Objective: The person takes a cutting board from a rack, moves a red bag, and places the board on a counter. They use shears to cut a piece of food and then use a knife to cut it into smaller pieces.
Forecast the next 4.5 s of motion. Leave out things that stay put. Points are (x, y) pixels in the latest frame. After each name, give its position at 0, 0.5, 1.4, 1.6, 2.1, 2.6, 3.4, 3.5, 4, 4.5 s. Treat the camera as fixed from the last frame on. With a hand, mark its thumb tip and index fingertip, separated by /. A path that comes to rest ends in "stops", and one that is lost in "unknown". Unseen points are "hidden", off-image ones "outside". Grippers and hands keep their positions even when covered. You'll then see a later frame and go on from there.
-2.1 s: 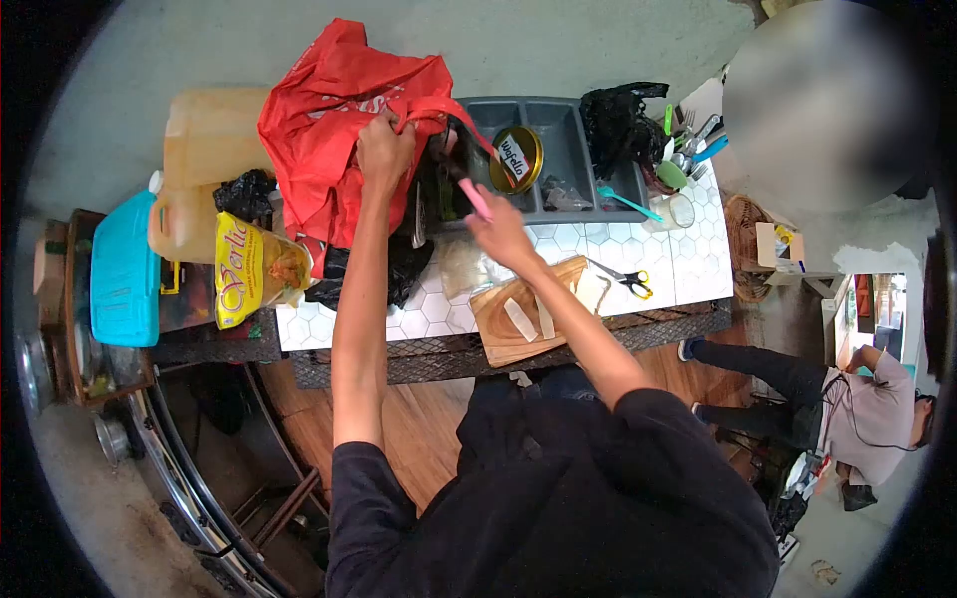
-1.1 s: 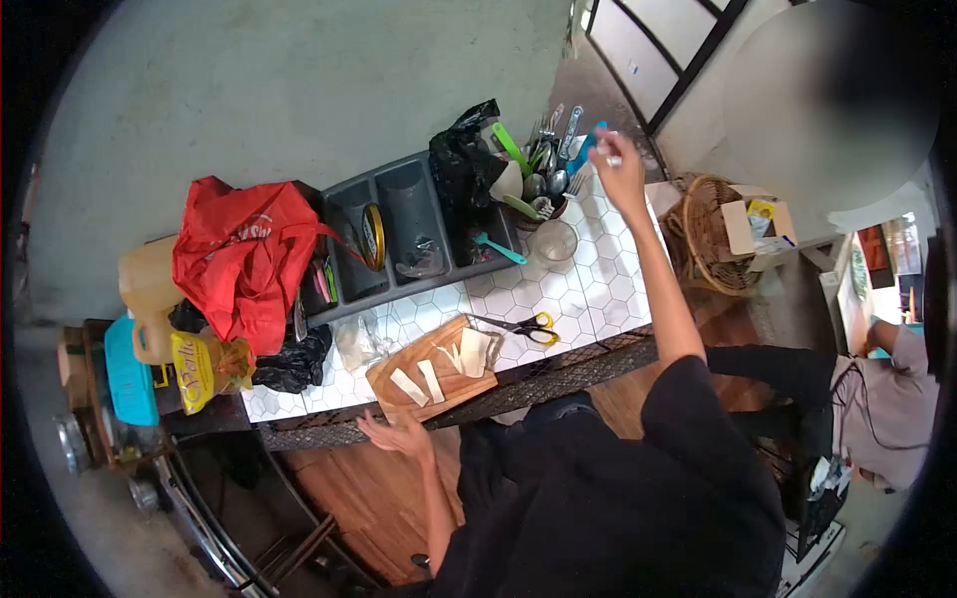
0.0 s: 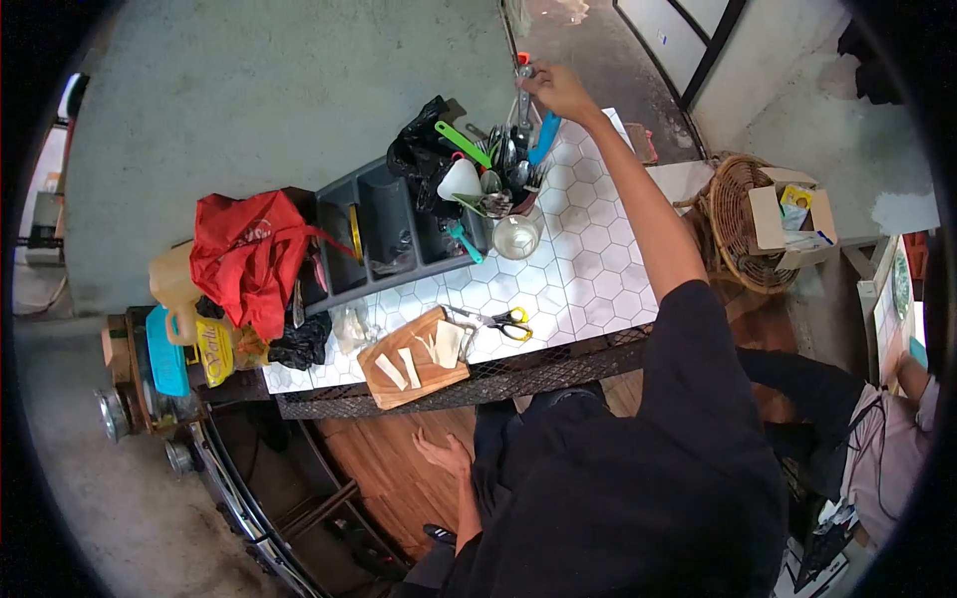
long steel knife: (525, 99) (590, 53) (417, 363) (394, 393) (462, 387) (453, 366) (432, 401) (436, 397) (429, 404) (404, 399)
left hand: (449, 432)/(420, 429) (436, 429)/(409, 425) (456, 362)/(446, 332) (407, 386)/(412, 370) (356, 427)/(370, 427) (379, 381)/(373, 382) (381, 372)/(381, 371) (380, 373)/(379, 370) (380, 384)/(372, 379) (383, 384)/(375, 372)
right hand: (516, 89)/(527, 85) (669, 21)/(665, 23) (514, 302)/(499, 307) (486, 340)/(475, 343) (501, 420)/(515, 419) (480, 401)/(495, 404) (445, 431)/(461, 438) (449, 428)/(464, 434) (443, 430)/(454, 427) (422, 424)/(434, 425)

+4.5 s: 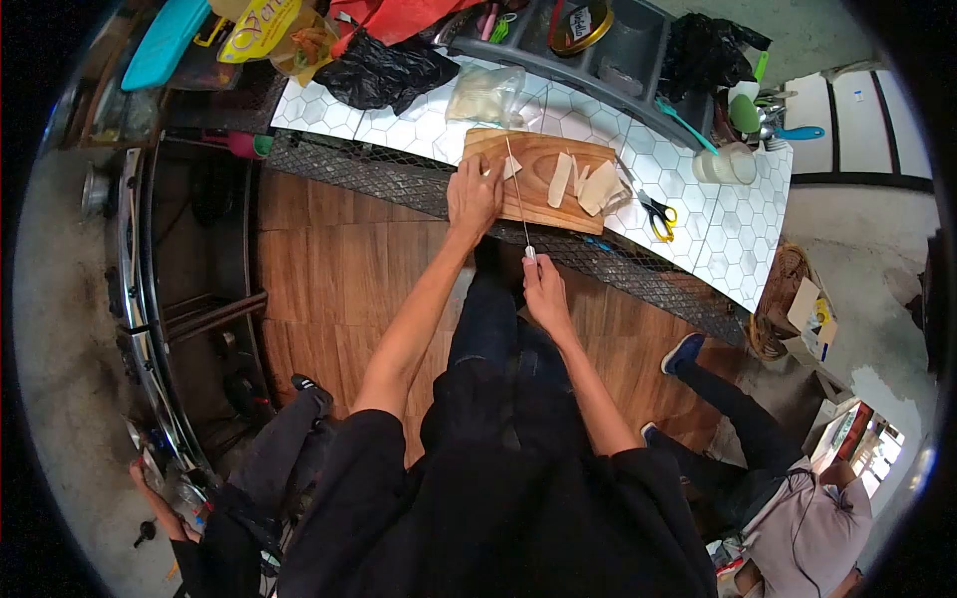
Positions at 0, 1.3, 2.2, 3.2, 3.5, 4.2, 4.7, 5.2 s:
left hand: (499, 179)/(502, 159) (499, 180)/(502, 160) (502, 178)/(502, 160) (513, 209)/(508, 173) (514, 202)/(510, 170) stops

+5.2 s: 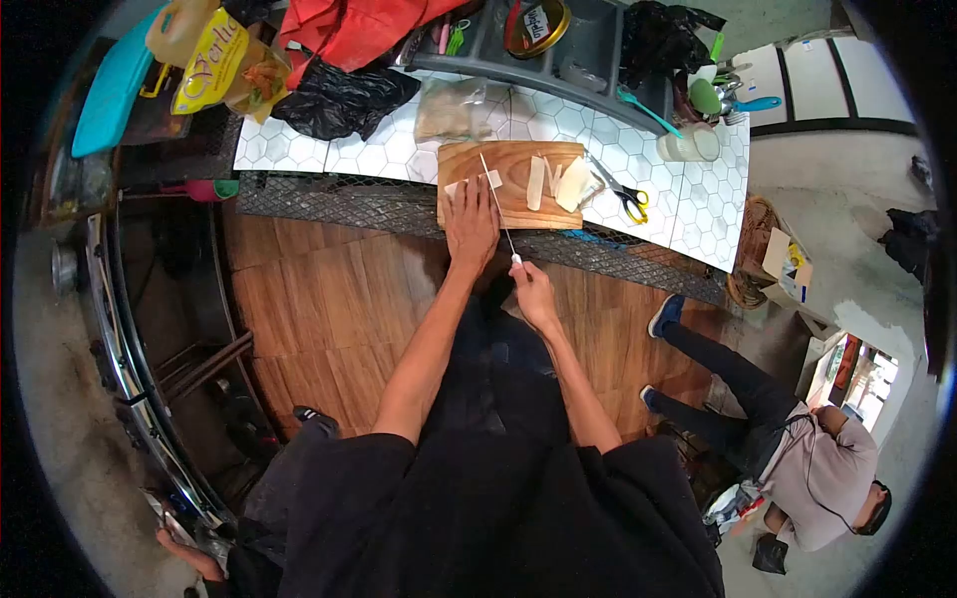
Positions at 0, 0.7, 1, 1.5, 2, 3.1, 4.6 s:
long steel knife: (502, 220) (501, 227) (502, 228) (505, 241) (497, 231) (493, 235) (492, 224)
right hand: (514, 262)/(512, 275) (515, 266)/(513, 276) (514, 269)/(512, 279) (516, 282)/(514, 293) (507, 273)/(507, 287) (504, 274)/(503, 284) (505, 264)/(505, 276)

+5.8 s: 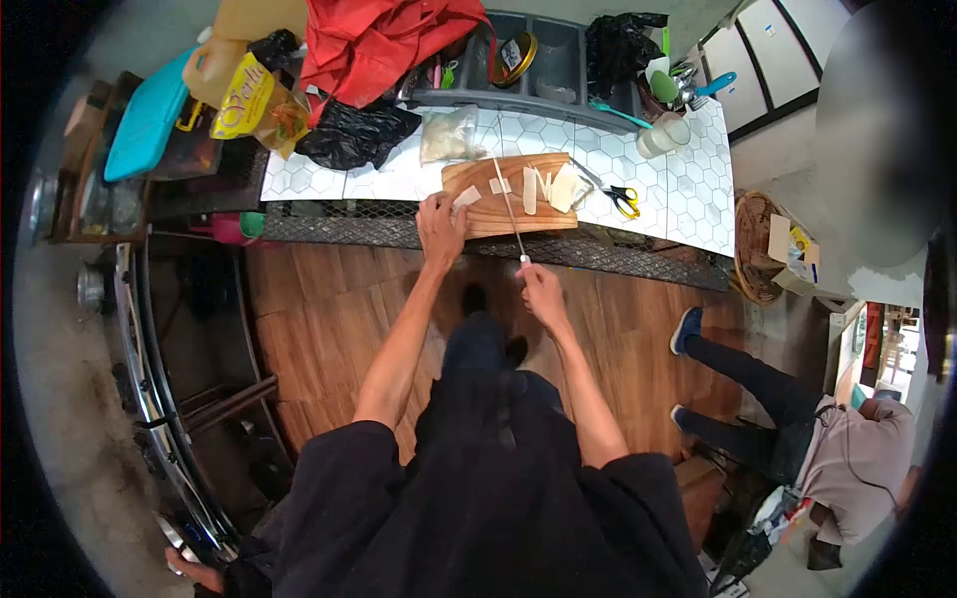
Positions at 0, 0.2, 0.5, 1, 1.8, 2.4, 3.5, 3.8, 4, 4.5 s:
long steel knife: (513, 221) (556, 219) (591, 253) (650, 275) (491, 216) (484, 216) (483, 219) (482, 232) (483, 226) (493, 221)
left hand: (464, 208)/(453, 197) (458, 187)/(450, 183) (478, 156)/(469, 157) (634, 311)/(632, 300) (468, 200)/(465, 187) (471, 191)/(466, 182) stops
right hand: (525, 263)/(516, 280) (565, 260)/(553, 279) (592, 296)/(576, 311) (643, 319)/(626, 327) (502, 253)/(495, 270) (491, 256)/(488, 274) (489, 257)/(490, 271) (485, 266)/(487, 279) (486, 263)/(487, 280) (500, 262)/(498, 279)

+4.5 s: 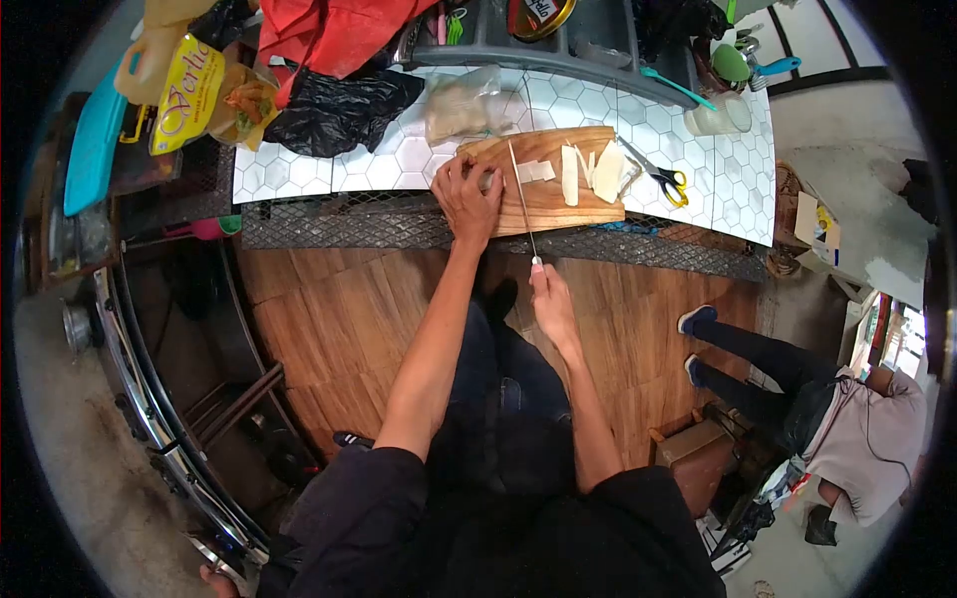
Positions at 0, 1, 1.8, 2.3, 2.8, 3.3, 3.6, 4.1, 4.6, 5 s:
long steel knife: (526, 215) (504, 220) (505, 205) (502, 218) (547, 227) (553, 241) (567, 254) (570, 264) (582, 271) (579, 272)
pale food strip: (489, 179) (490, 180) (490, 180) (485, 181) (507, 175) (530, 177) (530, 180) (531, 167) stops
left hand: (498, 176)/(486, 169) (489, 181)/(481, 172) (487, 181)/(477, 170) (483, 188)/(470, 177) (504, 182)/(489, 173) (518, 178)/(513, 158) (512, 182)/(500, 169) (521, 167)/(512, 147) (546, 178)/(536, 163) (520, 163)/(505, 163)
right hand: (538, 268)/(534, 285) (517, 265)/(518, 283) (520, 250)/(520, 269) (517, 269)/(515, 284) (554, 281)/(544, 298) (557, 292)/(549, 304) (571, 307)/(560, 321) (571, 316)/(561, 326) (580, 321)/(568, 332) (578, 321)/(566, 331)

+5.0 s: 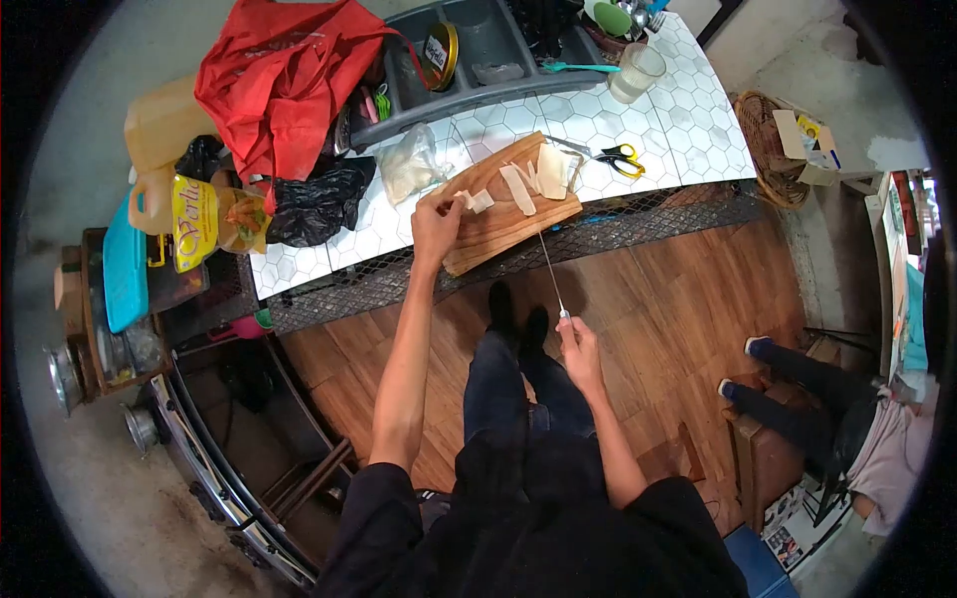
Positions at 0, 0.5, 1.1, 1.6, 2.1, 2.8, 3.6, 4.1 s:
pale food strip: (464, 199) (481, 236) (484, 237) (478, 232) (472, 226) (467, 191) (496, 159) (498, 158)
left hand: (462, 198)/(454, 203) (468, 243)/(464, 234) (484, 254)/(482, 235) (478, 228)/(473, 223) (468, 236)/(459, 228) (458, 192)/(457, 205) (490, 154)/(477, 157) (513, 173)/(509, 177)

